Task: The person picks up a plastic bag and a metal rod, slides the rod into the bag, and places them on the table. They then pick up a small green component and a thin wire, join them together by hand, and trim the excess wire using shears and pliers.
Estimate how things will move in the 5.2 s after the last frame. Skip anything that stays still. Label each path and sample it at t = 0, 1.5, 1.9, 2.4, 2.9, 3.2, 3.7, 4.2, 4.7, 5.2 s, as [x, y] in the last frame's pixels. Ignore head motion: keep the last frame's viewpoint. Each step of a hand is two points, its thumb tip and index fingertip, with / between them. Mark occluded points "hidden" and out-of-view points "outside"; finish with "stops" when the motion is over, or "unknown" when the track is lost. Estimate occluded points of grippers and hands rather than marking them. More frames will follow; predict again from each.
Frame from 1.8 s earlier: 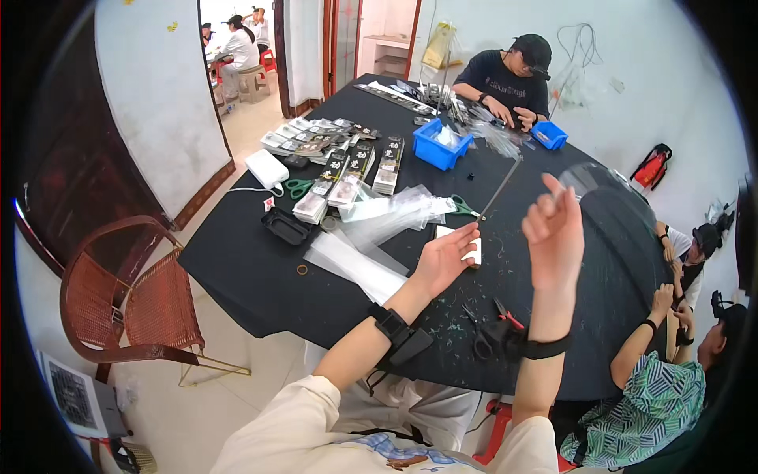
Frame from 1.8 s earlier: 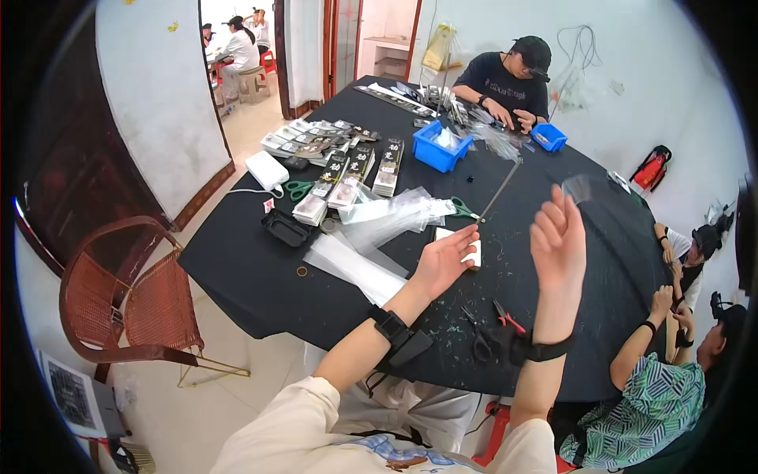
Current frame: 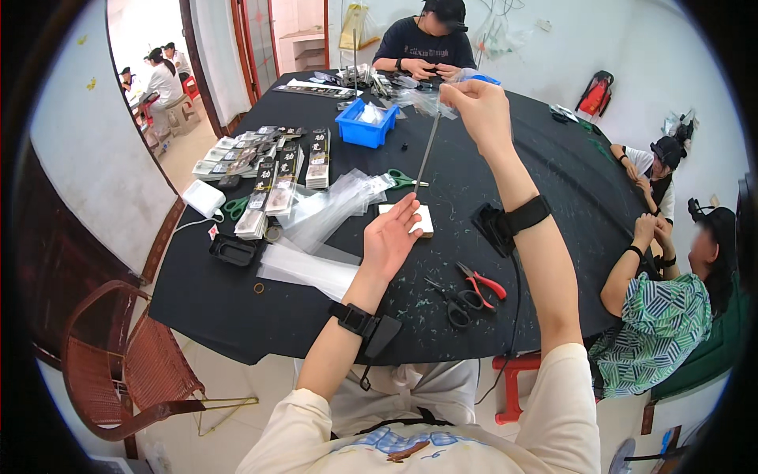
clear plastic sleeve bag: [462, 81] [447, 111] [434, 148] [428, 154] [436, 144] [416, 95] [330, 202] [336, 209] stops
left hand: [395, 208]/[414, 196] [384, 206]/[404, 190] [376, 205]/[395, 191] [377, 206]/[396, 191] [381, 207]/[401, 192] [385, 208]/[402, 196] [373, 208]/[388, 203] [372, 209]/[383, 204] [380, 210]/[391, 206] [381, 213]/[396, 207]
right hand: [447, 89]/[449, 96] [429, 150]/[434, 150] [416, 196]/[421, 190] [442, 122]/[447, 115] [467, 97]/[467, 95] [541, 39]/[517, 22] [364, 159]/[363, 160] [393, 233]/[389, 218] [537, 256]/[538, 255] [546, 270]/[547, 271]

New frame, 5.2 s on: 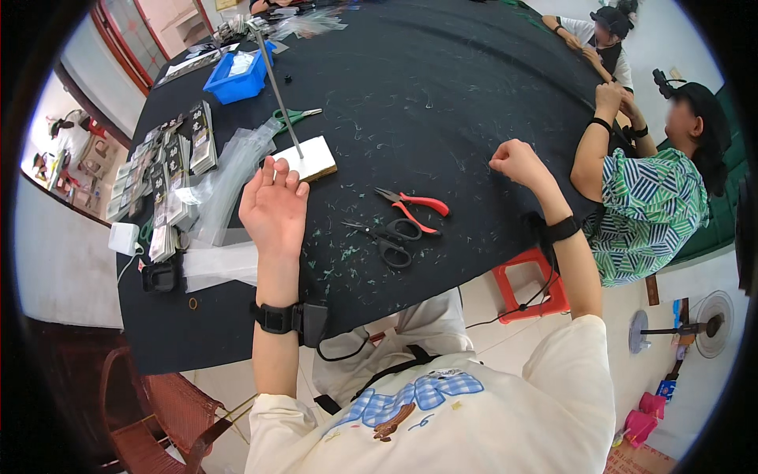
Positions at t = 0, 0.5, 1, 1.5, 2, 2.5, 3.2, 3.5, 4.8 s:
left hand: [258, 174]/[271, 159] [264, 178]/[279, 164] [265, 177]/[280, 161] [271, 176]/[287, 160] [275, 176]/[290, 161] stops
right hand: [495, 164]/[497, 163] [489, 172]/[491, 169] [491, 170]/[492, 169] [496, 167]/[497, 166] [486, 171]/[487, 171] [487, 170]/[491, 166] [482, 158]/[485, 160] [485, 153]/[486, 156] [470, 149]/[474, 151]

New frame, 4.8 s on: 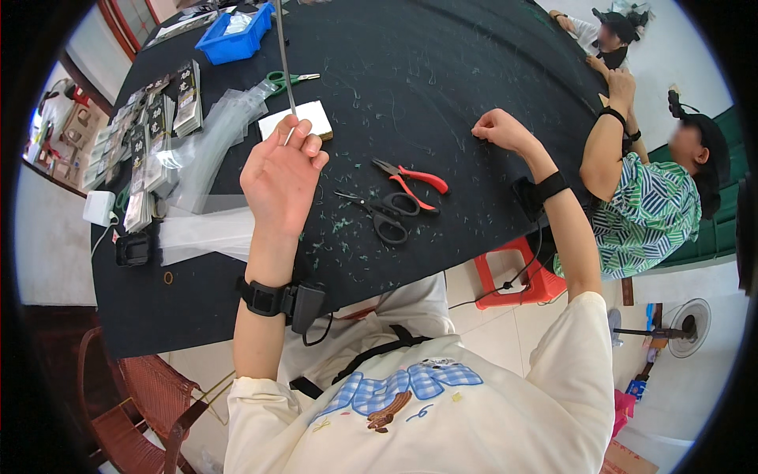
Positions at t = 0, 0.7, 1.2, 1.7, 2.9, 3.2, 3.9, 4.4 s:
small hook with thin green line: [476, 135] [458, 140] [413, 205] [406, 215] [398, 215] [391, 209] [394, 214] [402, 222]
left hand: [272, 135]/[293, 120] [393, 182]/[398, 156] [398, 217]/[408, 200] [396, 229]/[401, 214] [391, 224]/[392, 217] [385, 222]/[388, 215] [386, 225]/[388, 218] [379, 226]/[383, 212]
right hand: [474, 130]/[477, 133] [468, 128]/[458, 135] [424, 163]/[410, 169] [415, 169]/[399, 172] [409, 164]/[392, 167] [408, 199]/[394, 191] [403, 210]/[401, 205] [430, 234]/[431, 228]

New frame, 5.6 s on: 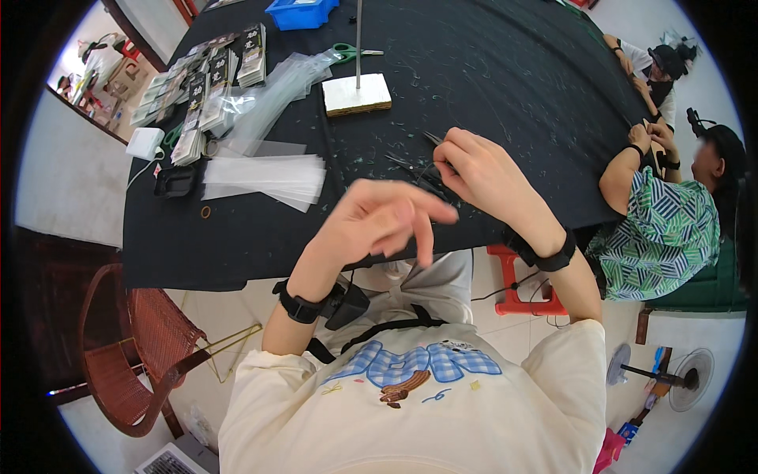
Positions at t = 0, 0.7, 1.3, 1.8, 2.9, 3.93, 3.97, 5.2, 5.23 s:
small hook with thin green line: [432, 168] [406, 194] [429, 208] [428, 206] [428, 193] [429, 189] [429, 189] stops
left hand: [407, 207]/[440, 218] [294, 126]/[328, 83] [418, 212]/[427, 202] [421, 207]/[426, 197] [422, 196]/[423, 188] [416, 191]/[418, 184] [415, 189]/[418, 182] [418, 200]/[419, 195] [419, 200]/[419, 194]
right hand: [447, 167]/[451, 161] [421, 200]/[425, 194] [432, 207]/[427, 211] [433, 205]/[428, 211] [431, 183]/[423, 193] [438, 194]/[428, 194] [438, 194]/[429, 193] [441, 204]/[439, 196] [440, 203]/[439, 195]

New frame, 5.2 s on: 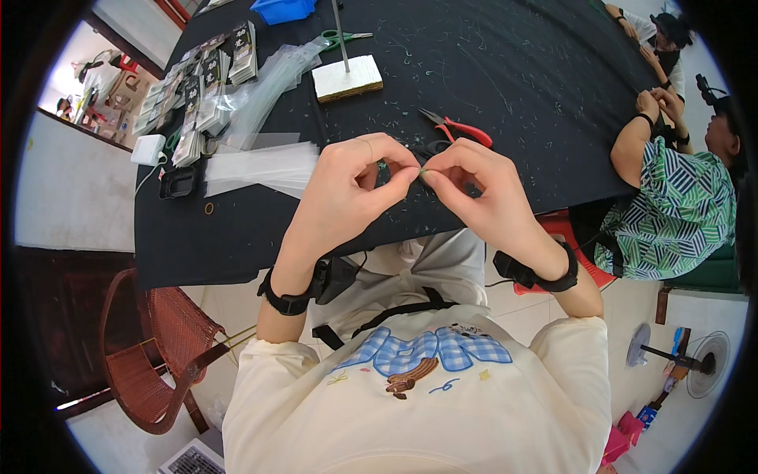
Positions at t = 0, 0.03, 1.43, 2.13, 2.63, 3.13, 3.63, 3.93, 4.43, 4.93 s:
small hook with thin green line: [423, 171] [423, 171] [417, 166] [415, 168] [417, 182] [417, 182] [411, 165] stops
right hand: [433, 181]/[431, 172] [432, 180]/[430, 172] [429, 170]/[423, 169] [426, 173]/[423, 173] [432, 190]/[430, 177] [435, 190]/[430, 175] [418, 178]/[419, 163] [419, 168]/[414, 160] [414, 169]/[416, 163] [425, 168]/[431, 158]

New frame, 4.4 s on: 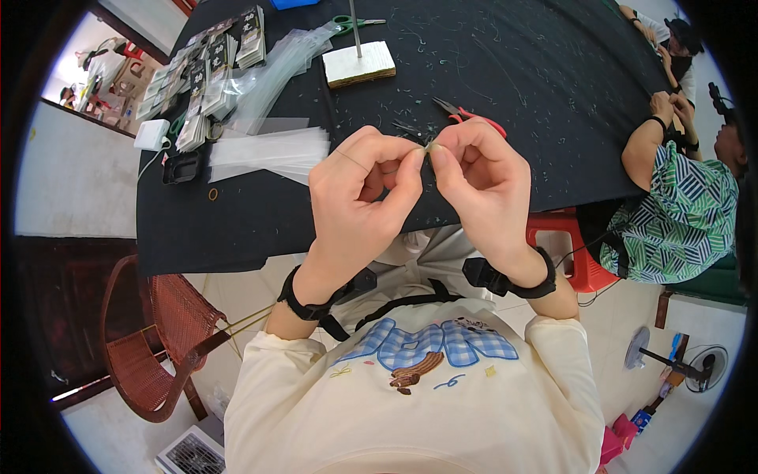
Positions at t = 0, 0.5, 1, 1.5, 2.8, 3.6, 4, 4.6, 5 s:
small hook with thin green line: [428, 147] [427, 151] [427, 160] [429, 167] [433, 176] [436, 190] [435, 188] [441, 184] [444, 186]
right hand: [431, 158]/[434, 151] [442, 157]/[449, 147] [439, 170]/[446, 156] [433, 173]/[433, 156] [434, 178]/[436, 166] [446, 193]/[448, 179] [445, 196]/[439, 168] [450, 187]/[448, 177] [454, 185]/[450, 174]

